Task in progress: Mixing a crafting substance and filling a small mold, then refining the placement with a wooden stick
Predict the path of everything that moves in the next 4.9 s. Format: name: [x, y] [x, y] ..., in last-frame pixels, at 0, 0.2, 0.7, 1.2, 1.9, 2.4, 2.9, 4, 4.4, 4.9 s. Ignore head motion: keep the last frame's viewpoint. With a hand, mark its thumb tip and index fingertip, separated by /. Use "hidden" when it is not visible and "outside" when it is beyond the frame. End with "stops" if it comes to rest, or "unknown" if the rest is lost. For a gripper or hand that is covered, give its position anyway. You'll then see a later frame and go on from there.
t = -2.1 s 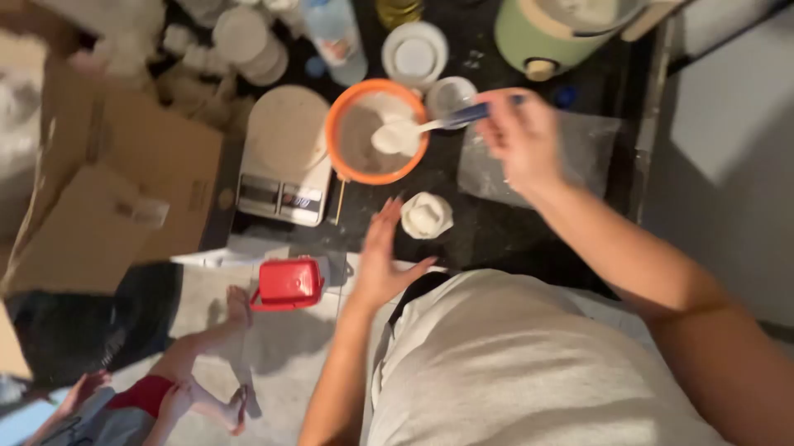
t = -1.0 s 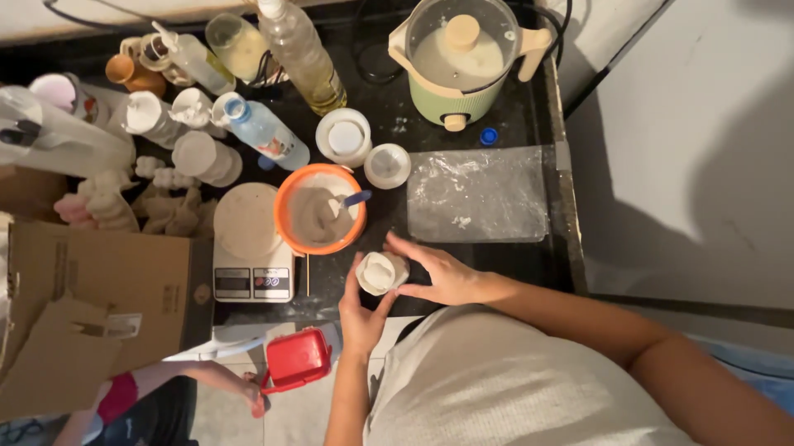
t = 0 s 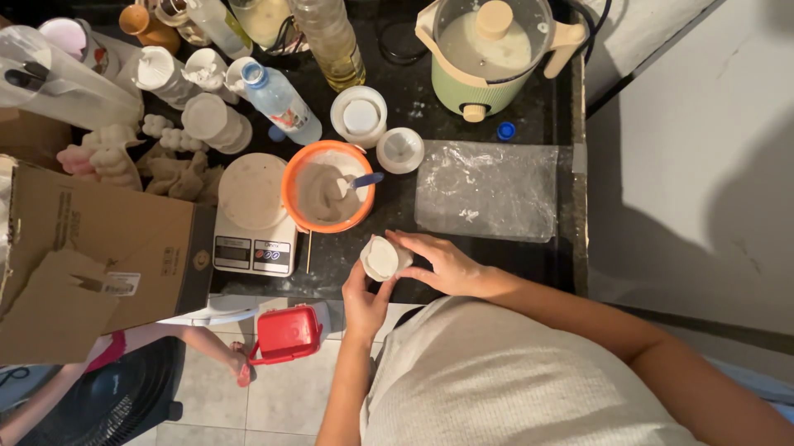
small white silicone mold: [383, 258] [386, 260] [386, 253] [390, 248] stops
left hand: [404, 272]/[374, 247] [400, 271]/[372, 241] [406, 275]/[374, 248] [406, 262]/[375, 239] [417, 262]/[369, 226] [415, 261]/[383, 234] stops
right hand: [399, 272]/[389, 235] [399, 273]/[388, 234] [411, 254]/[401, 229] [409, 267]/[402, 224] [404, 269]/[415, 197] [400, 279]/[418, 202] [403, 294]/[408, 214] [403, 276]/[411, 204] [400, 280]/[411, 204] [404, 273]/[408, 201]

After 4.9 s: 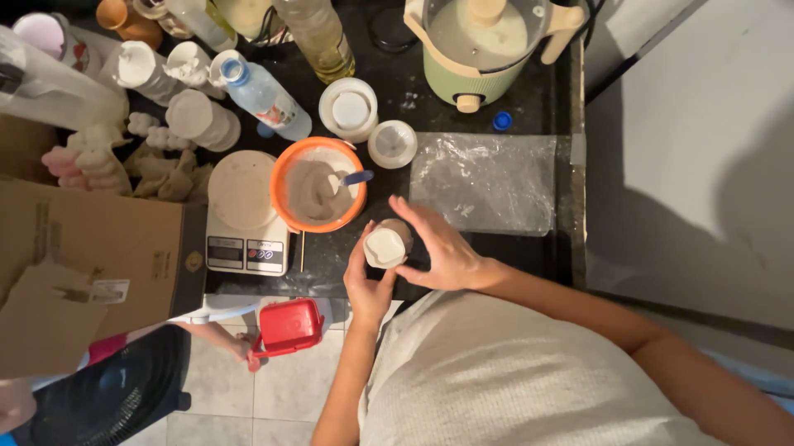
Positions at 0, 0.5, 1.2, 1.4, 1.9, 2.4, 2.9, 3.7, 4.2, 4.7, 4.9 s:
left hand: [405, 256]/[370, 227] [402, 257]/[370, 228] [402, 258]/[377, 233] [402, 259]/[365, 227] [404, 259]/[361, 226] [392, 260]/[368, 237] [386, 262]/[382, 267] [371, 261]/[374, 265] [385, 262]/[383, 269] [386, 264]/[372, 270] [391, 257]/[353, 242]
right hand: [396, 271]/[397, 198] [395, 266]/[388, 216] [393, 266]/[383, 222] [395, 266]/[385, 223] [394, 265]/[386, 218] [401, 256]/[388, 223] [402, 253]/[393, 226] [399, 254]/[393, 228] [404, 252]/[393, 226] [398, 258]/[389, 223] [398, 277]/[393, 207]

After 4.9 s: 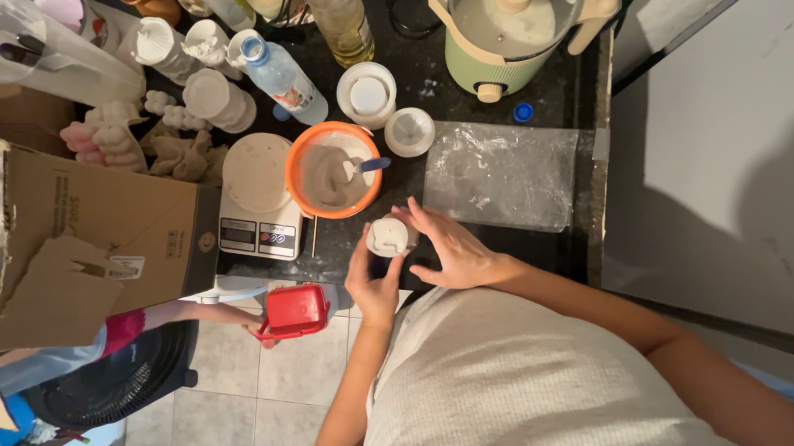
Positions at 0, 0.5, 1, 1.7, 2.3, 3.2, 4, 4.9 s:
right hand: [411, 268]/[409, 197] [412, 260]/[423, 189] [412, 266]/[413, 193] [415, 277]/[405, 209] [414, 263]/[418, 190] [415, 263]/[403, 204] [414, 264]/[411, 195] [412, 259]/[395, 214]

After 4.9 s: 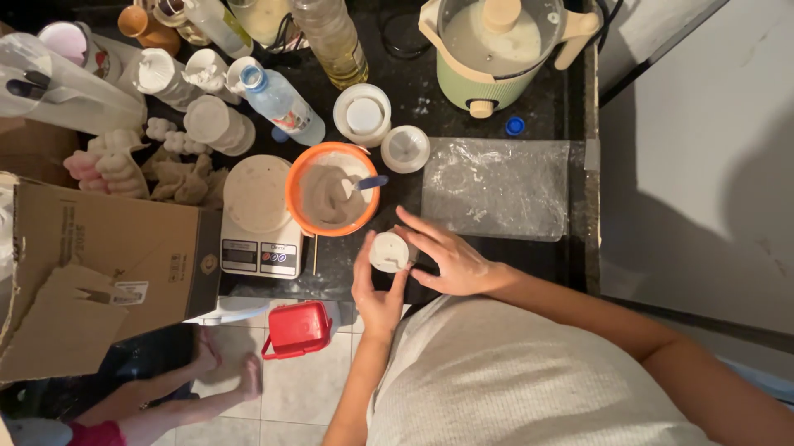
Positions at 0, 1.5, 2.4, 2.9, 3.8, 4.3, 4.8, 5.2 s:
small white silicone mold: [392, 250] [391, 251] [393, 251] [392, 250] [391, 250] [391, 249] [443, 204] [615, 109]
left hand: [409, 263]/[371, 236] [410, 267]/[364, 239] [412, 265]/[371, 239] [411, 263]/[361, 236] [410, 265]/[361, 239] [410, 262]/[375, 239] [459, 220]/[422, 187] [635, 211]/[572, 41]
right hand: [412, 273]/[393, 229] [413, 266]/[396, 223] [414, 264]/[397, 216] [411, 262]/[397, 215] [411, 263]/[397, 219] [411, 264]/[396, 223] [446, 231]/[455, 173] [606, 170]/[670, 58]

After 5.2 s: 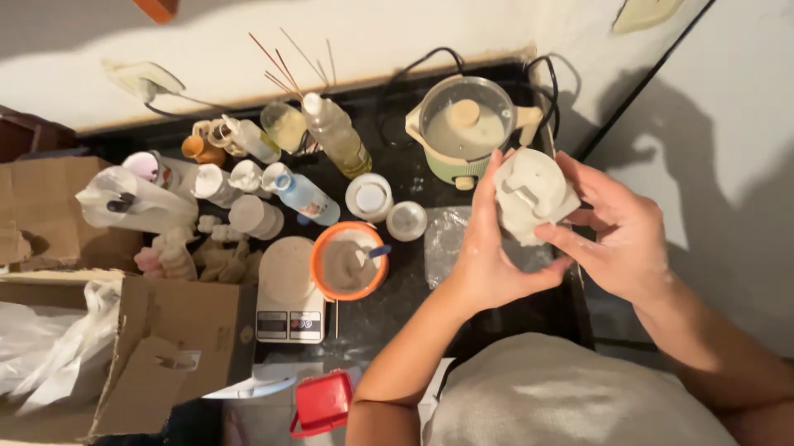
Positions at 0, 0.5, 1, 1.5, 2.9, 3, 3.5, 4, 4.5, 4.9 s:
small white silicone mold: [533, 195] [492, 240] [489, 268] [482, 330] [446, 375] [444, 376] [447, 375] [444, 382] [458, 394] [459, 392]
left hand: [563, 261]/[492, 160] [519, 269]/[474, 199] [515, 318]/[500, 233] [524, 386]/[497, 294] [487, 442]/[449, 319] [486, 444]/[445, 321] [485, 438]/[446, 324] [483, 444]/[446, 326] outside/[458, 342] outside/[455, 340]
right hand: [540, 234]/[563, 159] [541, 310]/[583, 212] [532, 425]/[613, 289] outside/[555, 347] outside/[538, 375] outside/[533, 388] outside/[525, 384] outside/[530, 390] outside/[506, 380] outside/[475, 376]

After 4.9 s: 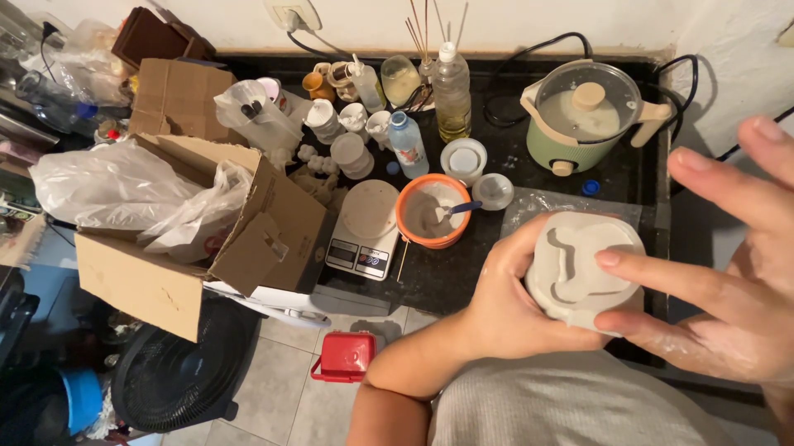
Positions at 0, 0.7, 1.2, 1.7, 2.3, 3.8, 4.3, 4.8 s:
small white silicone mold: [584, 269] [586, 266] [584, 265] [561, 251] [555, 244] [470, 256] [473, 255] [510, 250]
left hand: [610, 329]/[592, 224] [612, 322]/[596, 221] [609, 323]/[595, 222] [594, 292]/[565, 208] [588, 289]/[565, 203] [480, 269]/[459, 243] [485, 268]/[462, 234] [533, 273]/[503, 213]
right hand: [609, 317]/[615, 246] [609, 310]/[614, 244] [606, 313]/[611, 247] [628, 390]/[670, 249] [613, 389]/[699, 281] [475, 270]/[479, 230] [474, 274]/[481, 238] [524, 271]/[521, 219]

